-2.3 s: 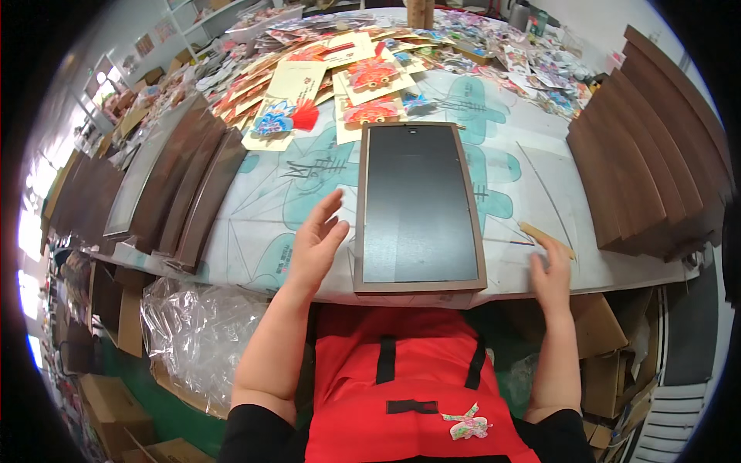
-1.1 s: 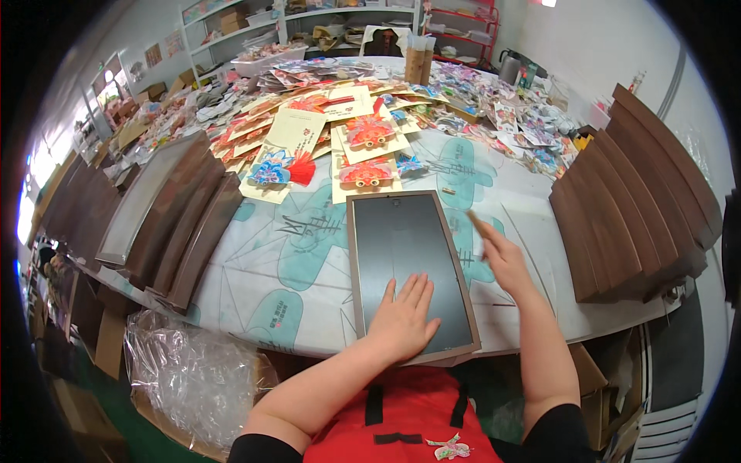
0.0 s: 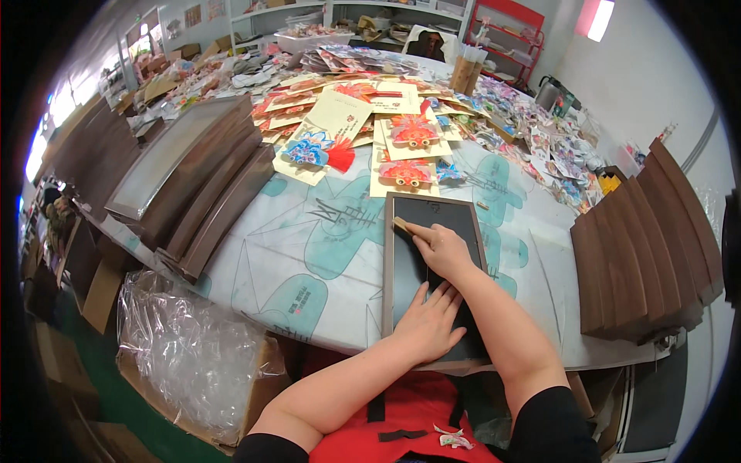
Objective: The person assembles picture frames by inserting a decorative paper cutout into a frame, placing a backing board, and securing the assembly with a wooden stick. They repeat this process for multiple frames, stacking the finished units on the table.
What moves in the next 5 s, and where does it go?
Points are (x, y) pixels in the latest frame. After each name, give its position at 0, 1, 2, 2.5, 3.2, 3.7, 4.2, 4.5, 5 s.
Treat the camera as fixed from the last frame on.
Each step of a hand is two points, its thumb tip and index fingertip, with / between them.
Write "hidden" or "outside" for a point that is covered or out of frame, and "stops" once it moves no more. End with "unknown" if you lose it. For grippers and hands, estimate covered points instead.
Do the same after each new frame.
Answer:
flat wooden stick: (409, 228) (410, 310) (488, 255) (477, 249) (480, 302) (492, 336) (477, 356) (473, 353) (489, 307)
left hand: (462, 329)/(460, 289) (429, 374)/(439, 351) (430, 373)/(441, 352) (428, 371)/(439, 351) (427, 372)/(439, 353) (451, 371)/(465, 344) stops
right hand: (417, 238)/(408, 226) (425, 322)/(414, 311) (494, 261)/(492, 252) (482, 270)/(483, 250) (481, 330)/(488, 308) (498, 342)/(498, 345) (481, 357)/(489, 355) (477, 355)/(489, 355) (499, 308)/(498, 308)

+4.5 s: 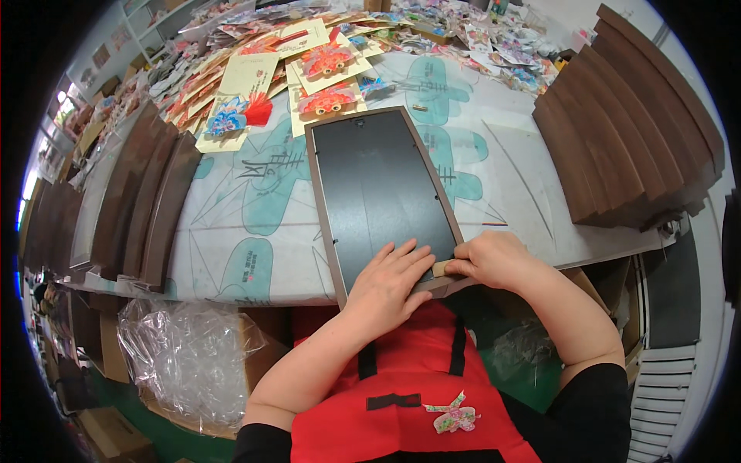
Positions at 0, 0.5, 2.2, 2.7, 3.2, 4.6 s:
flat wooden stick: (446, 269) (452, 212) (447, 201) (466, 191) (448, 201) (488, 217)
right hand: (450, 270)/(466, 267) (463, 210)/(464, 211) (460, 210)/(464, 208) (473, 205)/(469, 189) (462, 212)/(458, 197) (440, 201)/(437, 189)

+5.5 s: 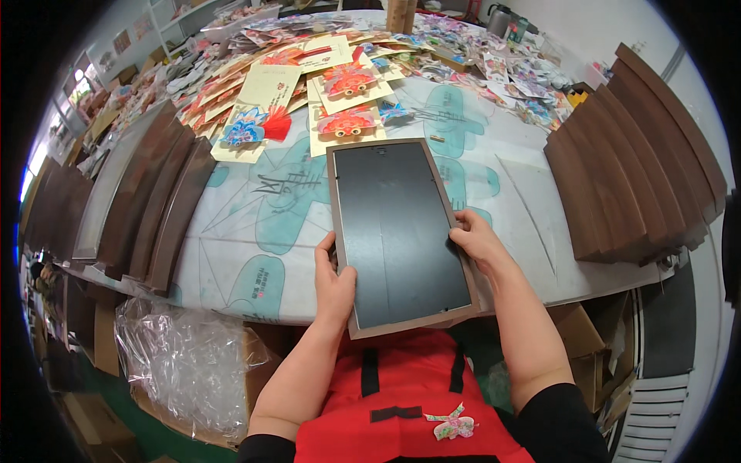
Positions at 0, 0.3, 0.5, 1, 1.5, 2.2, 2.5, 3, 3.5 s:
brown picture frame with goldfish cutout: (397, 231) (400, 231) (398, 234) (398, 235) (400, 236) (400, 252) (420, 253) (533, 203) (683, 155)
left hand: (349, 268)/(335, 231) (349, 264)/(335, 229) (350, 265)/(336, 229) (348, 266)/(335, 231) (350, 260)/(337, 226) (352, 335)/(351, 316) (389, 347)/(382, 313) (369, 321)/(375, 302) (360, 321)/(369, 310)
right hand: (452, 233)/(449, 218) (459, 249)/(462, 224) (459, 291)/(466, 247) (451, 304)/(464, 250) (450, 303)/(462, 249) (433, 364)/(440, 316) (445, 344)/(448, 309) (585, 280)/(575, 259) (716, 291)/(703, 252)

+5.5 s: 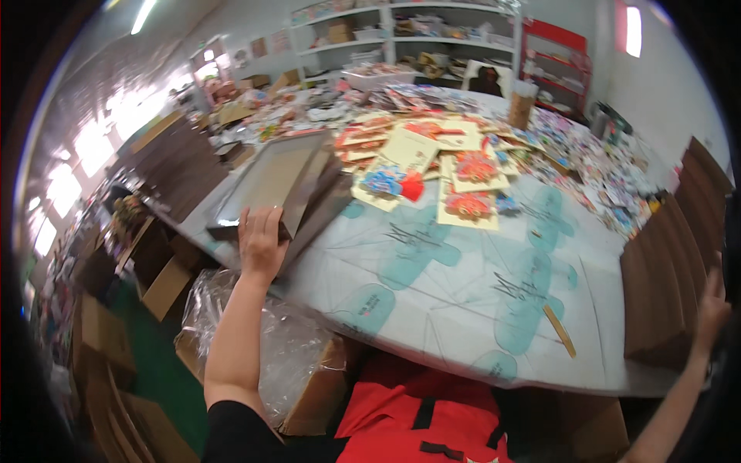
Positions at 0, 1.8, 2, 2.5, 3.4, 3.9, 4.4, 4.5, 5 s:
brown picture frame with goldfish cutout: (711, 199) (708, 179) stops
empty brown picture frame: (276, 185) (453, 302) stops
long thin metal blade: hidden (628, 277) (520, 304) (514, 306) (613, 320) (604, 314) (596, 308) stops
clear plastic wrap: (276, 185) (453, 303) (449, 303) (451, 302) (451, 302) (453, 306) stops
left hand: (280, 238)/(279, 209) (393, 323)/(396, 304) (397, 324)/(400, 307) unknown
right hand: (701, 280)/(703, 265) (603, 304)/(595, 308) (503, 307)/(489, 314) (438, 332)/(434, 336) (551, 327)/(547, 334) (565, 340)/(568, 331) (485, 344)/(487, 327) (481, 345)/(486, 325) (492, 329)/(497, 319)

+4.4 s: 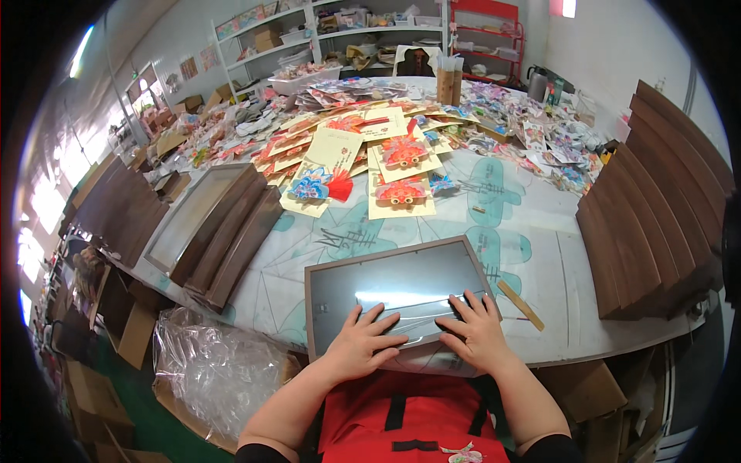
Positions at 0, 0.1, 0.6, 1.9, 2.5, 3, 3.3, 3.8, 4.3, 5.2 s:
empty brown picture frame: (399, 297) (399, 297) (399, 297) (399, 297) (399, 297) (392, 299) (384, 315) (384, 314) (383, 322) (380, 322)
clear plastic wrap: (408, 308) (408, 308) (407, 307) (405, 302) (397, 307) (276, 304) (255, 359) (294, 345) (301, 376) (305, 365)
left hand: (397, 353)/(405, 337) (408, 351)/(415, 330) (421, 332)/(433, 313) (440, 307)/(433, 274) (458, 301)/(453, 291) (202, 306)/(200, 311) (192, 358)/(192, 356) (343, 378)/(331, 369) (340, 408)/(334, 406) (327, 388)/(323, 386)
right hand: (443, 338)/(442, 319) (439, 339)/(440, 318) (448, 320)/(452, 309) (474, 294)/(477, 276) (472, 293)/(476, 275) (478, 292)/(475, 275) (487, 290)/(480, 275) (410, 351)/(408, 330) (403, 364)/(407, 329) (403, 370)/(405, 331)

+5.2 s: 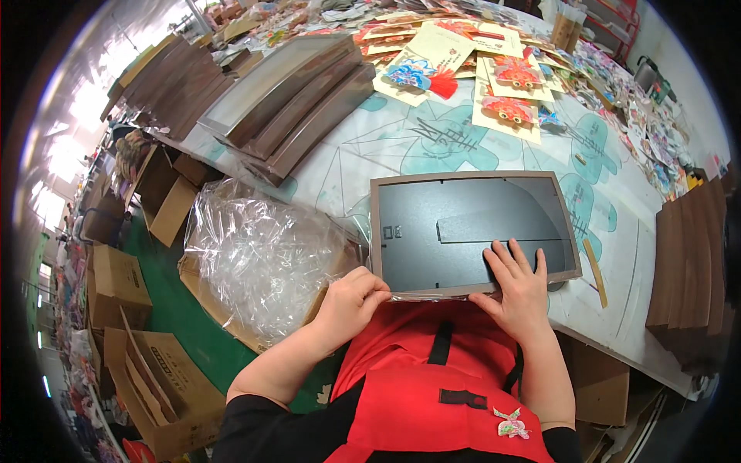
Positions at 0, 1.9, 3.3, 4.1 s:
flat wooden stick: (596, 273) (596, 273) (596, 273) (600, 237)
empty brown picture frame: (472, 234) (655, 149) (483, 211) (481, 211)
clear plastic wrap: (368, 260) (412, 223) (276, 251) (276, 251)
left hand: (386, 294)/(383, 291) (367, 249)/(366, 248) (274, 252)/(272, 239) (403, 233)/(413, 214)
right hand: (474, 296)/(492, 252) (687, 203)/(680, 192) (470, 260)/(468, 242) (602, 244)/(598, 241)

